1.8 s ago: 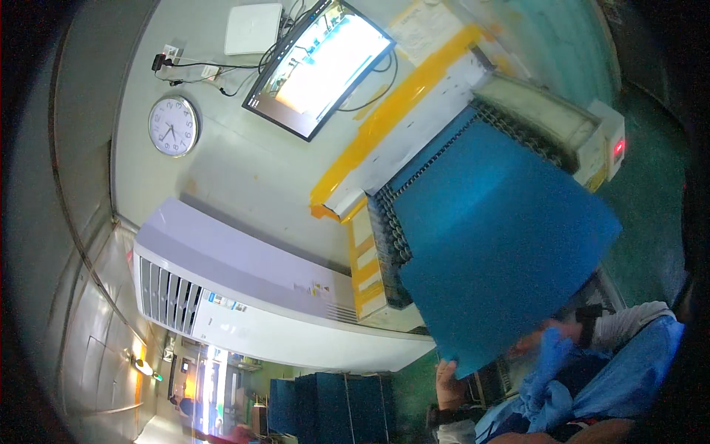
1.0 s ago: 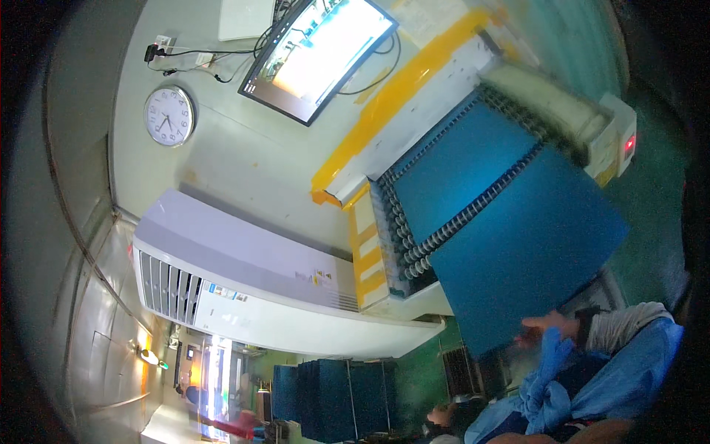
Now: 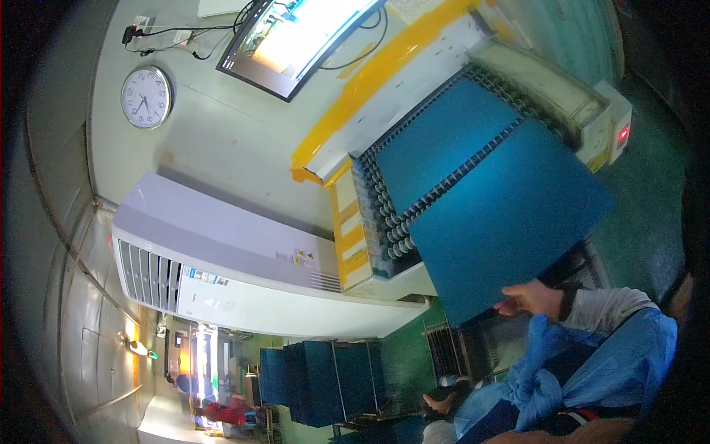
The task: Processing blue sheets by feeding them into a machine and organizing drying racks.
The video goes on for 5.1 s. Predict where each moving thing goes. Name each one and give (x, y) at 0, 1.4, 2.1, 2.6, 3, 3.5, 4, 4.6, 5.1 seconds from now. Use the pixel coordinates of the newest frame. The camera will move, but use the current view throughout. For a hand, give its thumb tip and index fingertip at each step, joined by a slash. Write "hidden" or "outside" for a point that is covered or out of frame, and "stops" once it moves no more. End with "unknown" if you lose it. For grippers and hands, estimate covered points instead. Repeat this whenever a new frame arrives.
blue sheet: (506, 215) (497, 206) (491, 202) (486, 198) (487, 191) (484, 188) (484, 186) (467, 187) (467, 187)
right hand: (506, 289)/(503, 297) (493, 268)/(490, 277) (486, 264)/(484, 273) (481, 259)/(479, 263) (482, 254)/(480, 262) (477, 254)/(476, 263) (478, 246)/(477, 258) (503, 310)/(505, 306) (513, 323)/(507, 315)

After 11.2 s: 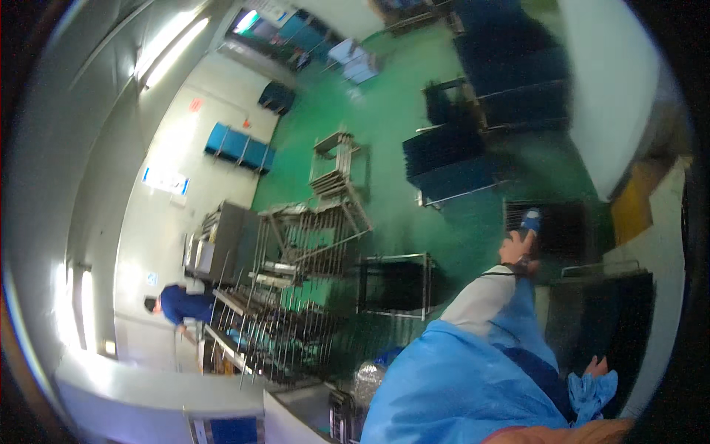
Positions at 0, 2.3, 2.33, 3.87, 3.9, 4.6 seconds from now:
left hand: (532, 264)/(529, 230) (534, 251)/(531, 218) (534, 250)/(531, 217) (434, 310)/(432, 309) (422, 306)/(419, 305) (389, 270)/(393, 274)

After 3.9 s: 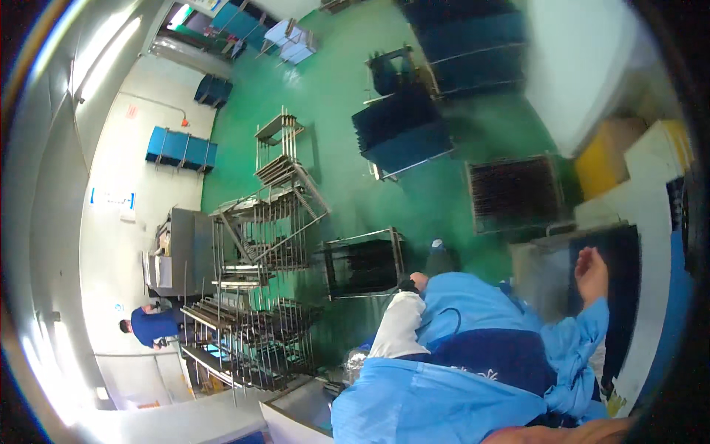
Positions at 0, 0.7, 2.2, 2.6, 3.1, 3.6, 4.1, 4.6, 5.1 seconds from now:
metal drying rack: (274, 222) (274, 222) (274, 222) (274, 222) (324, 220) (308, 203) (295, 200) (293, 202) (297, 205)
left hand: (423, 282)/(419, 281) (388, 246)/(392, 250) (304, 244)/(310, 253) (303, 249)/(308, 250) (302, 247)/(306, 247) (303, 241)/(307, 240) (300, 245)/(306, 245) (302, 246)/(307, 243) (310, 252)/(308, 246)
right hand: (596, 249)/(589, 250) (434, 160)/(431, 168) (347, 169)/(353, 170) (358, 179)/(371, 174) (357, 180)/(366, 178) (331, 157)/(336, 154) (305, 155)/(310, 151) stops

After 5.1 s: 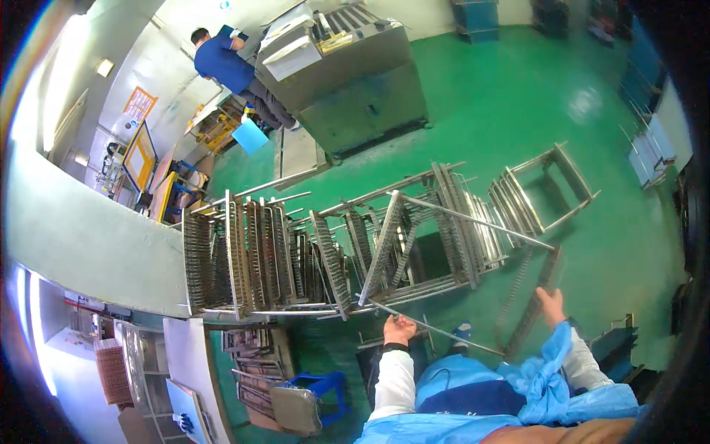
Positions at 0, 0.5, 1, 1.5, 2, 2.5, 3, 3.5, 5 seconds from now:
metal drying rack: (459, 275) (459, 274) (465, 268) (461, 263) (457, 245) (429, 239) (426, 237) (420, 233) (419, 242)
left hand: (391, 316)/(398, 317) (401, 314)/(401, 318) (388, 302)/(383, 309) (380, 258)/(374, 261) (353, 268)/(351, 271) (329, 282)/(319, 283) (333, 282)/(324, 282) (326, 276)/(320, 278) (257, 310)/(270, 309)
right hand: (540, 289)/(547, 294) (541, 287)/(548, 292) (547, 275)/(553, 279) (548, 267)/(555, 273) (563, 220)/(567, 222) (523, 193)/(530, 195) (505, 185)/(512, 187) (491, 183)/(496, 184) (504, 186)/(505, 187)

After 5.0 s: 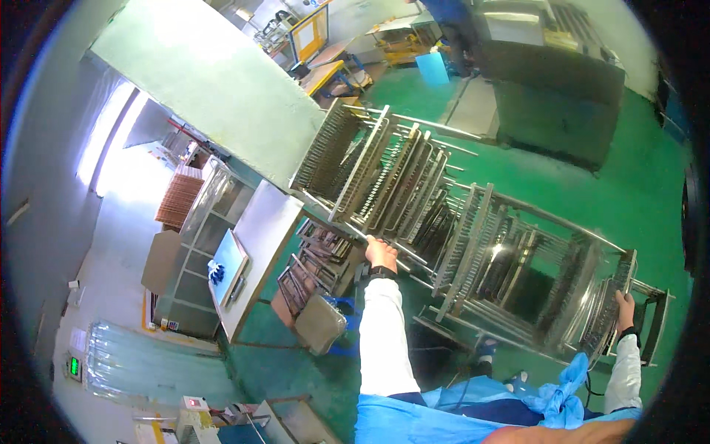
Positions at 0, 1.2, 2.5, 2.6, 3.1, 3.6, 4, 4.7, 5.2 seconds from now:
metal drying rack: (532, 277) (534, 282) (546, 292) (538, 292) (532, 289) (536, 283) (536, 286) (541, 284) (542, 279)
left hand: (366, 234)/(379, 241) (396, 267)/(409, 269) (394, 249)/(408, 256) (385, 251)/(399, 257) (400, 293)/(407, 297) (444, 318)/(441, 324) (481, 335)/(471, 337) (477, 330)/(479, 342) (464, 271)/(453, 266)
right hand: (620, 294)/(620, 295) (619, 294)/(619, 294) (615, 329)/(620, 327) (609, 323)/(613, 322) (608, 323)/(610, 324) (597, 341)/(595, 345) (594, 341)/(595, 344) stops

